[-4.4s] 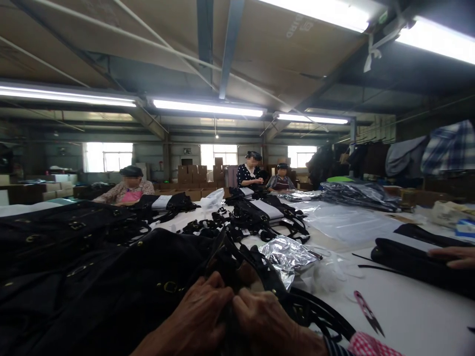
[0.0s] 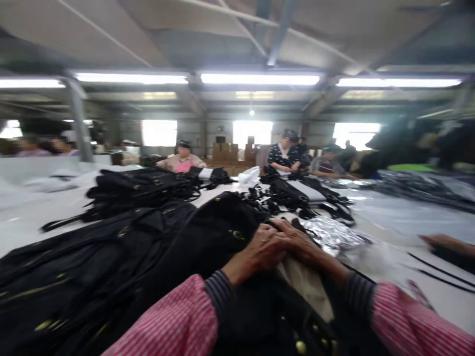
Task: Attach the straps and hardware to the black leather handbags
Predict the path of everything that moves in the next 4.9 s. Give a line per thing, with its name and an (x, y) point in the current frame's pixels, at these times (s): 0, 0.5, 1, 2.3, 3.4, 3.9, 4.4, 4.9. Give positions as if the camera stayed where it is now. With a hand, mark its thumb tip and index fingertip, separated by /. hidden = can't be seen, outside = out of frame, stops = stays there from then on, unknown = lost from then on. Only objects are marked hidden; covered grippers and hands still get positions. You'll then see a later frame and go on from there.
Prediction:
black handbag with beige lining: (289, 302) (302, 286) (293, 262) (293, 252) (296, 258) (296, 261) (299, 265) (299, 276)
coiled black strap with white band and gold clasps: hidden hidden (294, 207) (322, 216) (326, 237) stops
left hand: (290, 254)/(295, 253) (285, 252)/(287, 255) (281, 257)/(284, 259) (281, 256)/(279, 257) (277, 257)/(279, 257) (277, 255)/(282, 256) (278, 254)/(282, 255) (280, 253)/(284, 257)
right hand: (281, 239)/(272, 224) (296, 235)/(284, 224) (303, 209)/(300, 208) (331, 220)/(330, 217) (321, 250)/(313, 250) stops

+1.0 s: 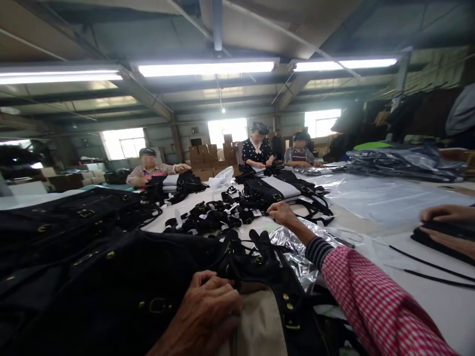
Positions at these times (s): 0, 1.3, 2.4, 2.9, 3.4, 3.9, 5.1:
black handbag with beige lining: (249, 321) (253, 296) (260, 302) (258, 310) (262, 316) (261, 340) outside
coiled black strap with white band and gold clasps: (263, 212) (292, 220) (299, 250) (299, 250) (299, 250) (299, 250) (304, 261)
left hand: (231, 316)/(236, 319) (235, 310)/(232, 311) (232, 308)/(233, 308) (228, 309)/(235, 310) (230, 308)/(235, 310) (230, 310)/(235, 317) (233, 311)/(233, 313)
right hand: (271, 213)/(268, 212) (301, 227)/(299, 223) (291, 280)/(283, 278) (290, 278)/(282, 275) (290, 277)/(282, 275) (291, 278)/(284, 275) (311, 262)/(308, 263)

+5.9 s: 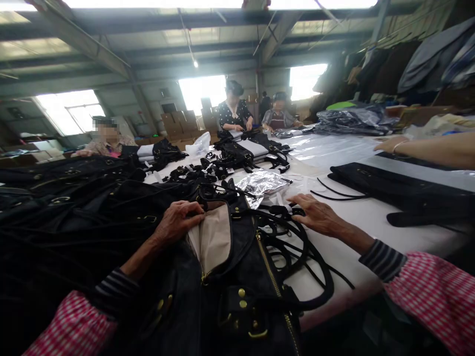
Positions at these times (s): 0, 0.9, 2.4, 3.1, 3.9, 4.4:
black handbag with beige lining: (219, 277) (216, 274) (216, 266) (219, 267) (218, 273) (216, 271)
coiled black strap with white band and gold clasps: (285, 212) (285, 202) (299, 214) (296, 215) (288, 217) (298, 214)
right hand: (295, 215)/(286, 204) (283, 245)/(278, 235) (294, 195)/(296, 198) (324, 198)/(325, 203) (303, 220)/(305, 226) (309, 205)/(307, 210)

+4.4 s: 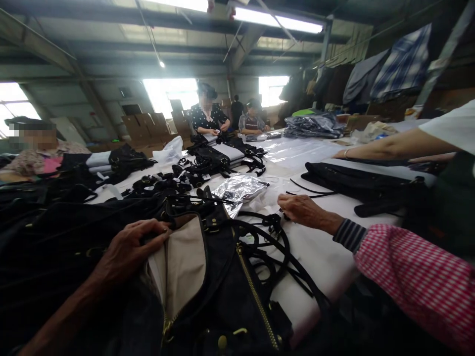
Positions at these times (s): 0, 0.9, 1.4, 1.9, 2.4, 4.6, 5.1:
right hand: (288, 208)/(287, 214) (313, 241)/(316, 248) (298, 244)/(298, 250) (282, 231)/(277, 235) (264, 218)/(265, 218) unknown

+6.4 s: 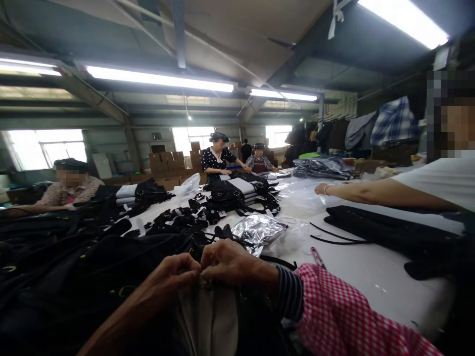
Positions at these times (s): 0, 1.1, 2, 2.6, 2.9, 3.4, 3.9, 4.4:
black handbag with beige lining: (212, 321) outside (213, 340) (212, 307) (210, 318) (208, 347) stops
left hand: (197, 273)/(198, 271) (200, 269)/(201, 266) (200, 263)/(201, 269) (202, 261)/(202, 271) (201, 263)/(200, 274) stops
right hand: (205, 279)/(202, 275) (205, 276)/(201, 260) (195, 259)/(199, 261) (197, 263)/(202, 262) (196, 264)/(200, 267) (194, 266)/(199, 268) (196, 264)/(200, 268) (196, 263)/(200, 269)

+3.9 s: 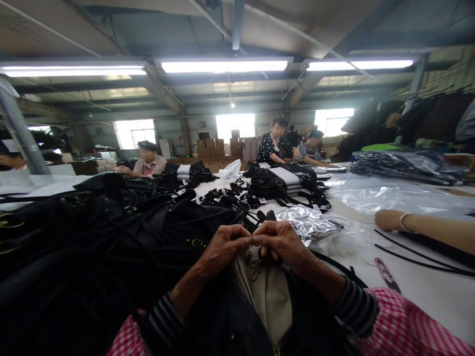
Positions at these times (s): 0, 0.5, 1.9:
black handbag with beige lining: (267, 311) (265, 310) (282, 317)
left hand: (255, 240)/(253, 245) (255, 239)/(253, 245) (247, 290)/(257, 302)
right hand: (252, 237)/(254, 242) (253, 236)/(254, 242) (297, 271)/(296, 264)

